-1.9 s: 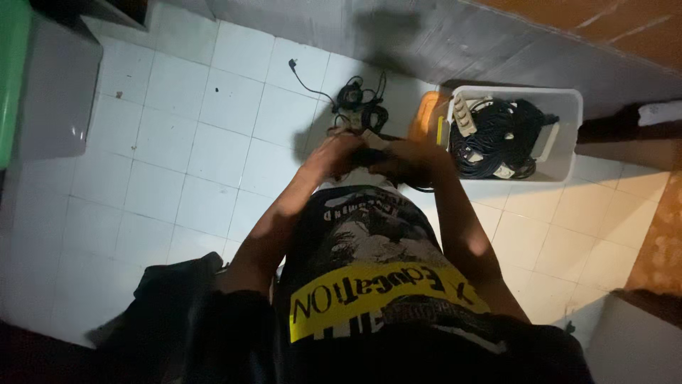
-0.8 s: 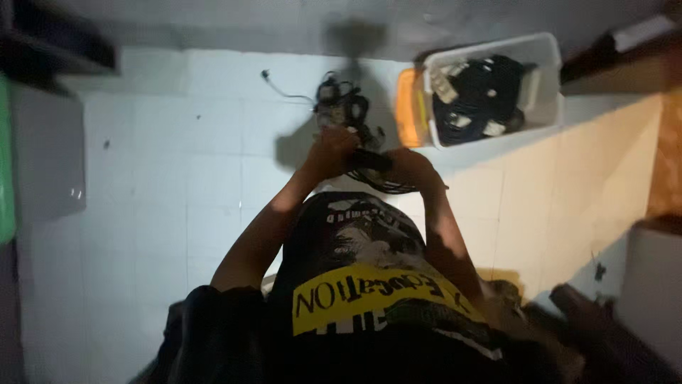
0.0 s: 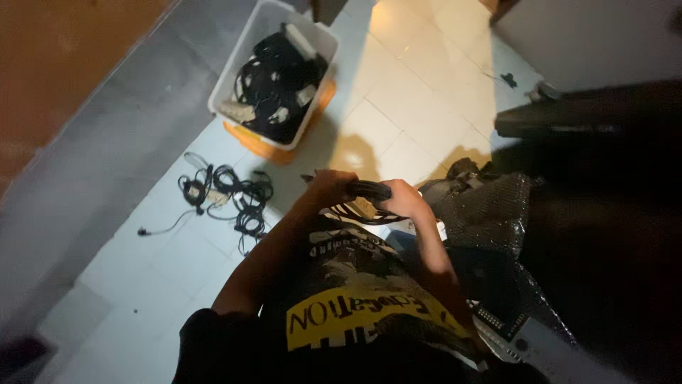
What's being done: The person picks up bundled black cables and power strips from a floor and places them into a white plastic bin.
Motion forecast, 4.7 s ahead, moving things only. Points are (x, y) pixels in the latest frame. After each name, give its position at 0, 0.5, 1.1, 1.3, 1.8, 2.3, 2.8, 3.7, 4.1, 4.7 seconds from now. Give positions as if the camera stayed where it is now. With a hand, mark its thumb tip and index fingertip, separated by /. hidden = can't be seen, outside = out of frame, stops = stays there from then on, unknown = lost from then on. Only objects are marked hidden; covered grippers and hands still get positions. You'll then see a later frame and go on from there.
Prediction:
thick black cable coil with cream power strip: (365, 199) (383, 182) (379, 123) (382, 87) (379, 36) (357, 14) (311, 9) outside stops
left hand: (354, 195)/(353, 185) (371, 179)/(373, 165) (367, 127)/(362, 116) (370, 98)/(361, 80) (397, 48)/(381, 50) (370, 27)/(353, 24) (356, 33)/(335, 25) outside stops
right hand: (380, 204)/(377, 193) (395, 191)/(396, 180) (394, 128)/(395, 117) (402, 89)/(391, 73) (397, 18)/(380, 27) outside (366, 6)/outside (364, 8)/outside stops

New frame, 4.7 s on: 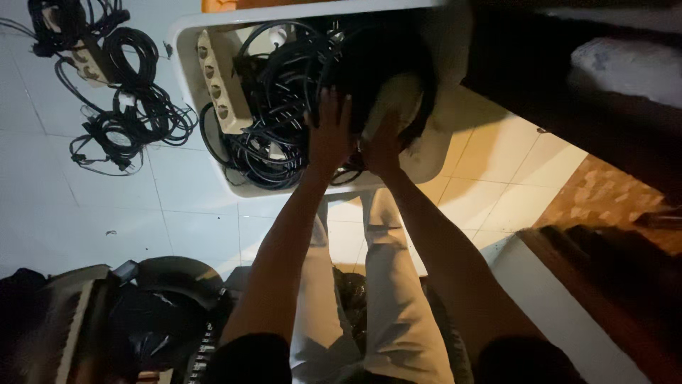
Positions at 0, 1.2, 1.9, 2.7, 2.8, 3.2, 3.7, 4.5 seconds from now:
thick black cable coil with cream power strip: (384, 91) (379, 115) (299, 40) stops
left hand: (360, 138)/(347, 97) (328, 165)/(323, 123) (228, 246)/(236, 218) (114, 345)/(110, 318) (79, 345)/(64, 318) outside outside (97, 123)/(79, 102)
right hand: (361, 138)/(390, 113) (355, 169)/(384, 139) (280, 273)/(322, 257) (172, 337)/(203, 319) (140, 331)/(163, 312) (34, 290)/(57, 263) (39, 241)/(70, 221) (120, 105)/(125, 86)

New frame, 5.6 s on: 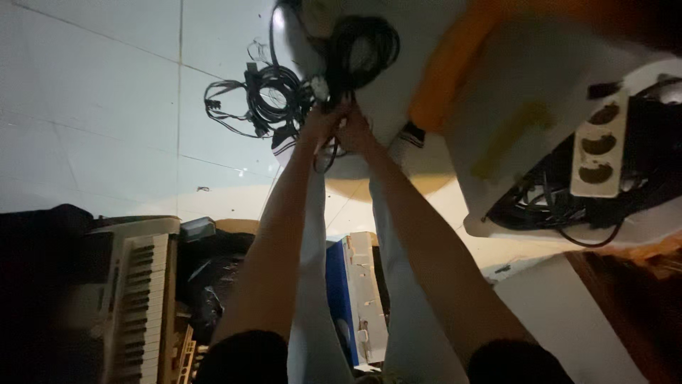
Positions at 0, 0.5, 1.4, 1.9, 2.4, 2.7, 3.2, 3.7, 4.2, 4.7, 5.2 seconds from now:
loose black extension cord with white plug and power strip: (343, 80) (365, 138) outside outside outside outside outside outside outside outside hidden
left hand: (345, 105)/(334, 101) (353, 146)/(340, 138) (361, 233)/(379, 233) (365, 291)/(374, 269) (392, 275)/(361, 254) (404, 319)/(386, 318) outside (330, 292)/(296, 273) (373, 281)/(313, 192) (311, 277)/(370, 238) outside/(391, 276)
right hand: (331, 124)/(340, 109) (346, 156)/(352, 143) (369, 258)/(413, 212) (431, 345)/(414, 301) outside/(412, 343) outside/(422, 327) (429, 382)/(416, 350) outside outside outside outside/(437, 380)

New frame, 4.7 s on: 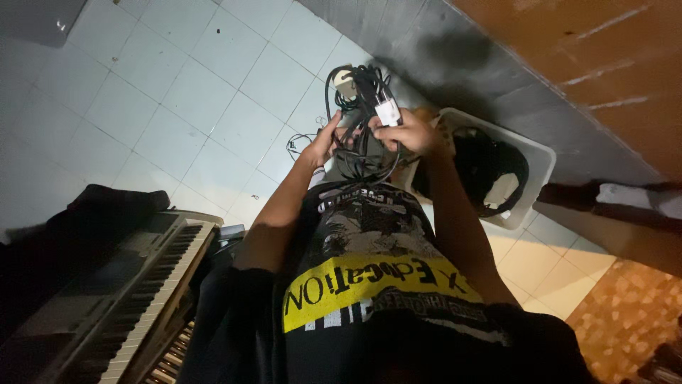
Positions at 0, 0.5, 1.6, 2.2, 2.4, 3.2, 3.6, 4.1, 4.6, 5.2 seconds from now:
loose black extension cord with white plug and power strip: (364, 121) (367, 88) (377, 128) (368, 144) (368, 142) (345, 159) (356, 184) (382, 251) (392, 314) (392, 330)
left hand: (337, 111)/(359, 133) (356, 101)/(367, 109) (368, 147)/(370, 98) (358, 151)/(356, 135) (358, 149)/(350, 142) (338, 163)/(347, 145) (343, 181)/(357, 168) (375, 243)/(390, 238) (389, 304)/(406, 302) (394, 312)/(408, 312)
right hand: (378, 134)/(373, 129) (374, 127)/(377, 117) (381, 146)/(378, 133) (381, 152)/(379, 144) (376, 145)/(378, 132) (368, 168)/(380, 153) (365, 197)/(376, 187) (387, 258)/(397, 258) (392, 321)/(403, 326) (400, 343)/(409, 348)

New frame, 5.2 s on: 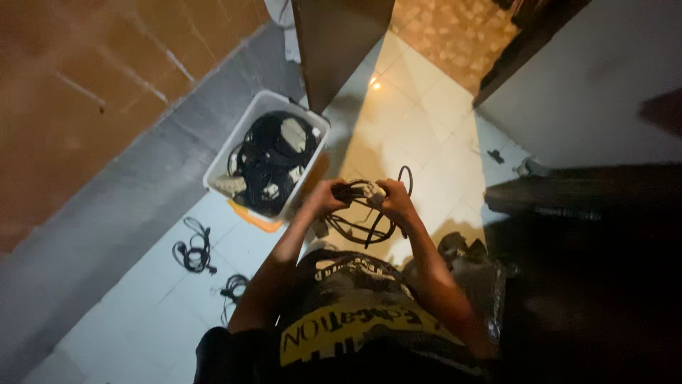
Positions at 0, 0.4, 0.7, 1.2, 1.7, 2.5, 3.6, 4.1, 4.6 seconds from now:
loose black extension cord with white plug and power strip: (362, 205) (326, 195) (281, 184) (210, 137) (196, 94) (252, 95) (275, 96) (262, 91) (259, 87)
left hand: (349, 203)/(349, 189) (311, 194)/(310, 178) (265, 185)/(259, 166) (195, 151)/(165, 119) (186, 103)/(151, 86) (247, 98)/(214, 100) (327, 95)/(329, 91) (318, 108)/(322, 109) (277, 108)/(282, 100)
right hand: (366, 199)/(372, 188) (326, 192)/(330, 186) (283, 184)/(282, 172) (227, 138)/(215, 128) (216, 94)/(207, 83) (295, 94)/(292, 85) (309, 87)/(316, 77) (300, 81)/(303, 70) (333, 101)/(335, 113)

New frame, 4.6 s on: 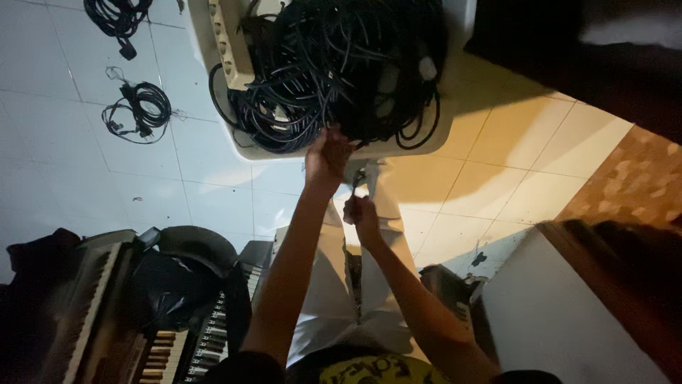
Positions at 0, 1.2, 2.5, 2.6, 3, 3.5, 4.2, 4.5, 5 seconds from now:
loose black extension cord with white plug and power strip: (352, 69) (351, 66) (362, 60) (362, 60) (357, 53) (354, 70) (349, 57) (340, 69) (309, 134)
left hand: (322, 132)/(339, 128) (384, 128)/(382, 88) (364, 31)/outside (358, 23)/outside (362, 25)/outside (368, 51)/outside (349, 121)/(327, 82) (343, 122)/(322, 83) (278, 218)/(271, 180)
right hand: (365, 194)/(348, 205) (415, 103)/(425, 91) (375, 81)/(420, 52) (369, 77)/(418, 45) (364, 55)/(419, 31) (364, 51)/(412, 31) (346, 95)/(398, 67) (342, 104)/(387, 74) (320, 202)/(378, 169)

